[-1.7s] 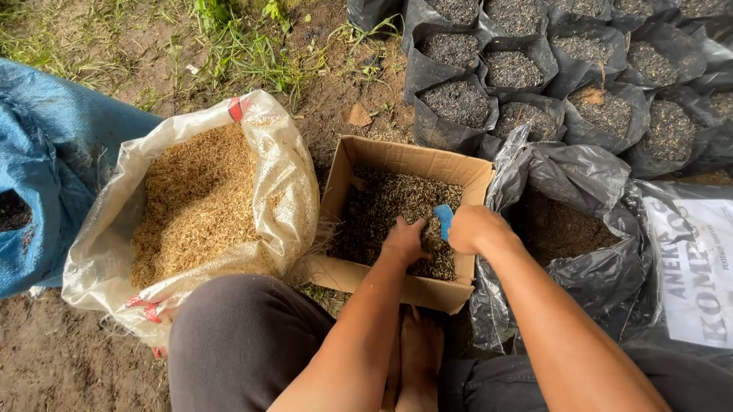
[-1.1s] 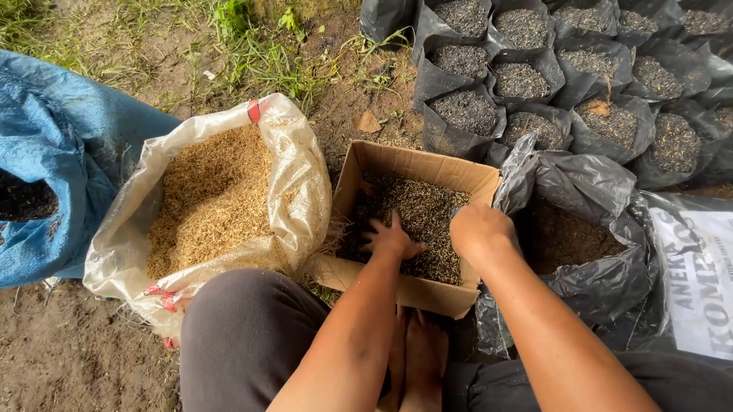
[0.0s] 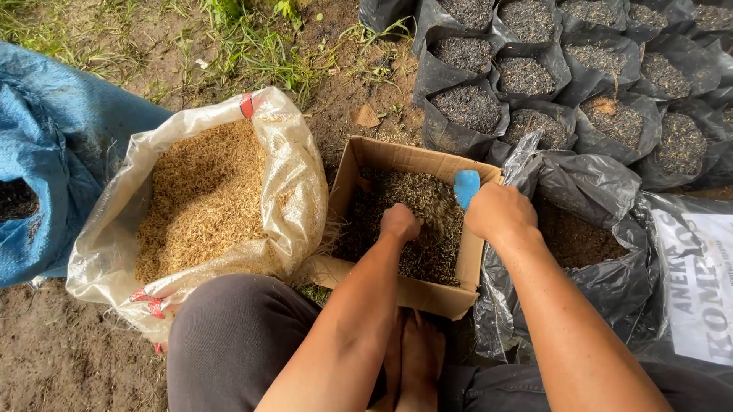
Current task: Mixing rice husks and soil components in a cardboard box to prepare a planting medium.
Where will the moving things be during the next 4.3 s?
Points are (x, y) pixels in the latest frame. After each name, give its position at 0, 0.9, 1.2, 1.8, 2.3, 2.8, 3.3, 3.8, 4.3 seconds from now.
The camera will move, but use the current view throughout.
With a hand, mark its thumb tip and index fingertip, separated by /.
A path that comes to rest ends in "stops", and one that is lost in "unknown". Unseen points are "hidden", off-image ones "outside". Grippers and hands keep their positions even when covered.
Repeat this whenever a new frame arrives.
blue garden trowel with wooden handle: (467, 192) (438, 196) (444, 205) (459, 202) (446, 210) (454, 209) (432, 215) (458, 221) (446, 238)
left hand: (414, 216)/(409, 231) (392, 167)/(387, 182) (394, 165)/(391, 181) (421, 198)/(386, 184) (410, 184)/(403, 189) (396, 195)/(391, 180) (397, 219)/(387, 225) (443, 230)/(397, 226) (416, 233)/(397, 221)
right hand: (484, 202)/(487, 218) (445, 219)/(449, 217) (464, 210)/(466, 209) (461, 222)/(472, 228) (465, 217)/(469, 220) (474, 211)/(480, 222) (446, 228)/(449, 227) (476, 222)/(480, 226) (463, 246)/(467, 254)

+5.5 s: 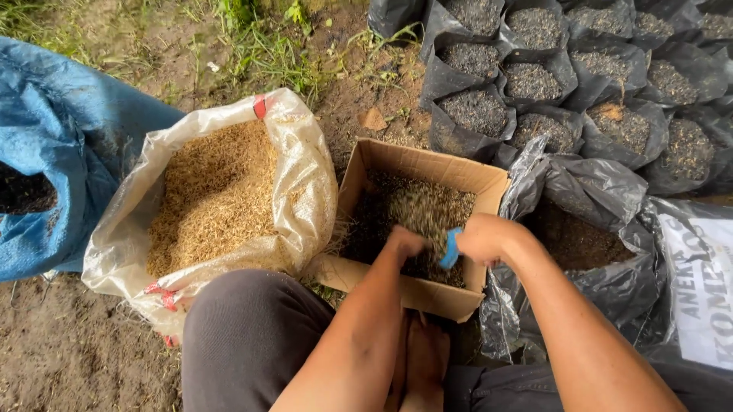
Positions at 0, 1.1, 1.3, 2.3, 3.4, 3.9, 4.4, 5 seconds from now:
blue garden trowel with wooden handle: (451, 247) (445, 245) (446, 216) (461, 199) (450, 265) (436, 224) (458, 275) (439, 226)
left hand: (428, 245)/(394, 229) (430, 259)/(386, 227) (423, 242)/(384, 225) (426, 214)/(404, 199) (426, 214)/(402, 207) (416, 204)/(388, 205) (377, 248)/(407, 254) (428, 212)/(402, 228)
right hand: (467, 245)/(477, 262) (463, 242)/(472, 259) (465, 223)/(471, 239) (468, 215)/(471, 219) (449, 243)/(451, 263) (451, 210)/(456, 239) (453, 252)/(457, 263) (458, 208)/(464, 225)

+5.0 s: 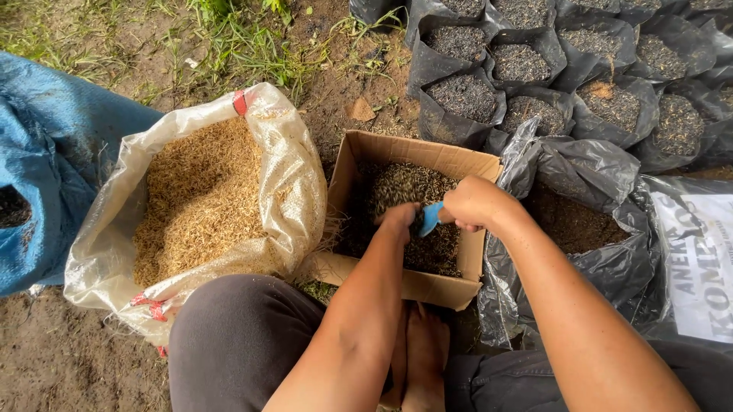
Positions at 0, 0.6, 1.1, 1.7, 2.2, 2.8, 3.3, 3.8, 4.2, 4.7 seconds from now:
blue garden trowel with wooden handle: (432, 217) (457, 184) (455, 189) (461, 190) (447, 199) (465, 180) (451, 182) (448, 187) (454, 181) (436, 191)
left hand: (421, 202)/(395, 219) (415, 210)/(369, 198) (437, 247)/(384, 217) (424, 211)/(420, 216) (423, 215)/(369, 178) (403, 202)/(391, 184) (413, 164)/(384, 167) (396, 159)/(390, 162) (403, 180)/(369, 167) (419, 192)/(405, 190)
right hand: (450, 198)/(457, 215) (473, 202)/(477, 205) (467, 213)/(472, 206) (480, 206)/(481, 210) (461, 218)/(464, 220) (484, 200)/(488, 201) (461, 199)/(460, 196) (477, 190)/(475, 188) (476, 198)/(473, 199) (460, 202)/(456, 195)

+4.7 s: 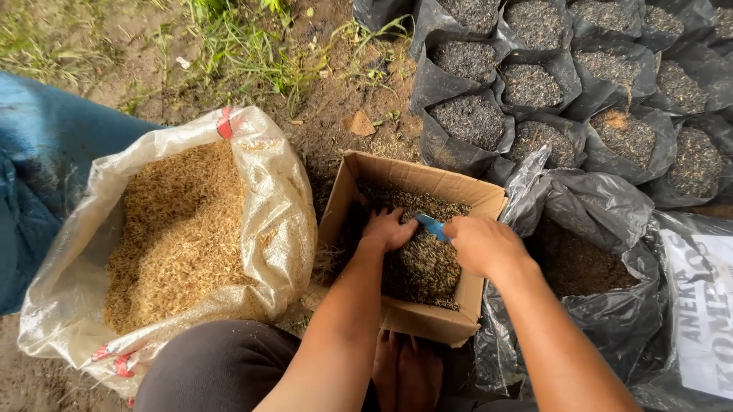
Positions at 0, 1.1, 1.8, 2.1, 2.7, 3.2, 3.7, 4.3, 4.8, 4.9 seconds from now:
blue garden trowel with wooden handle: (434, 227) (440, 235) (407, 225) (408, 223) (424, 225) (424, 216) (424, 211) (417, 209) (411, 195) (425, 165)
small tan wood chip: hidden hidden hidden hidden hidden hidden (428, 218) (417, 194) (406, 189) (419, 160)
left hand: (417, 216)/(401, 210) (395, 225)/(371, 201) (367, 199)/(365, 202) (387, 216)/(389, 222) (386, 206)/(377, 207) (370, 180)/(380, 188) (430, 213)/(427, 219) (411, 197)/(405, 200) (392, 182)/(384, 198) (380, 177)/(390, 190)
right hand: (459, 244)/(455, 231) (462, 252)/(461, 249) (431, 249)/(430, 235) (436, 247)/(432, 238) (463, 247)/(451, 227) (443, 233)/(453, 215) (457, 228)/(456, 233) (461, 229)/(454, 234) (473, 214)/(464, 223) (485, 194)/(470, 204)

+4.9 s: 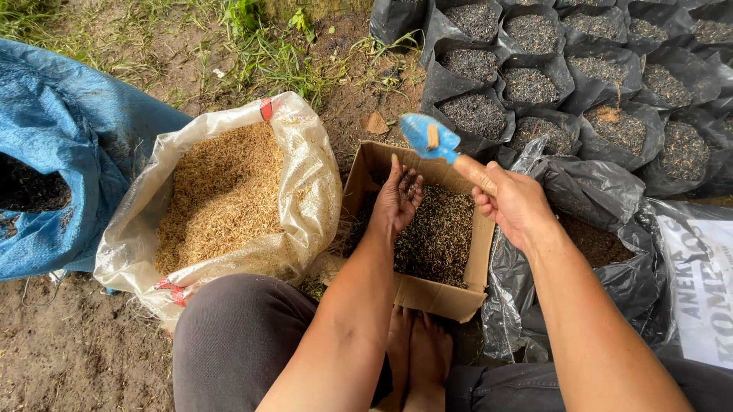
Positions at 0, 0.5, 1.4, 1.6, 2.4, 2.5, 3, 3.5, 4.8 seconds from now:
blue garden trowel with wooden handle: (436, 141) (449, 122) (463, 209) (460, 210) (471, 191) (467, 200) (462, 197) (460, 212) (463, 208)
left hand: (397, 156)/(405, 170) (405, 215)/(377, 216) (440, 231)/(384, 201) (437, 232)/(390, 208) (446, 220)/(403, 176) (448, 232)/(414, 186) (417, 222)/(411, 216) (422, 232)/(422, 220) (434, 218)/(423, 231)
right hand: (490, 163)/(477, 176) (481, 155)/(482, 139) (476, 228)/(484, 223) (473, 230)/(477, 224) (487, 209)/(491, 210) (482, 219)/(477, 221) (486, 212)/(487, 217) (488, 231)/(487, 238) (492, 224)/(490, 232)

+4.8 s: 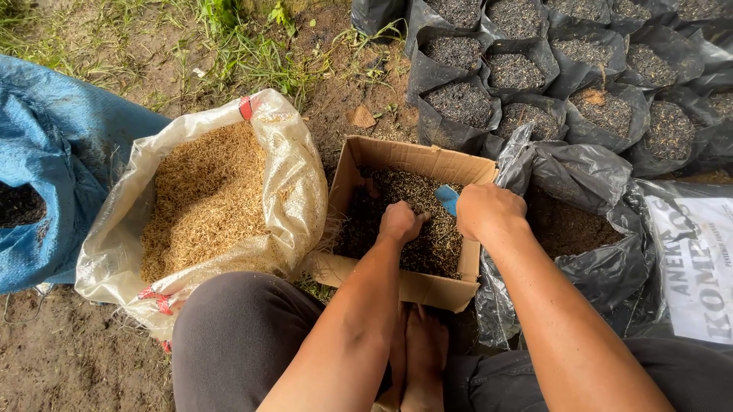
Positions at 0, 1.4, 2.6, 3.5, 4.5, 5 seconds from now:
blue garden trowel with wooden handle: (449, 200) (425, 212) (447, 197) (446, 205) (498, 198) (570, 212)
black plastic compost bag: (569, 236) (569, 236) (569, 236) (569, 236) (558, 253) (561, 249)
left hand: (422, 211)/(412, 224) (403, 190)/(381, 206) (395, 219)/(399, 191) (419, 231)/(420, 237) (460, 172)/(452, 172) (525, 165)/(518, 170)
right hand: (478, 215)/(477, 223) (447, 215)/(455, 230) (479, 207)/(478, 213) (478, 219)/(480, 215) (553, 209)/(551, 235) (610, 217)/(624, 246)

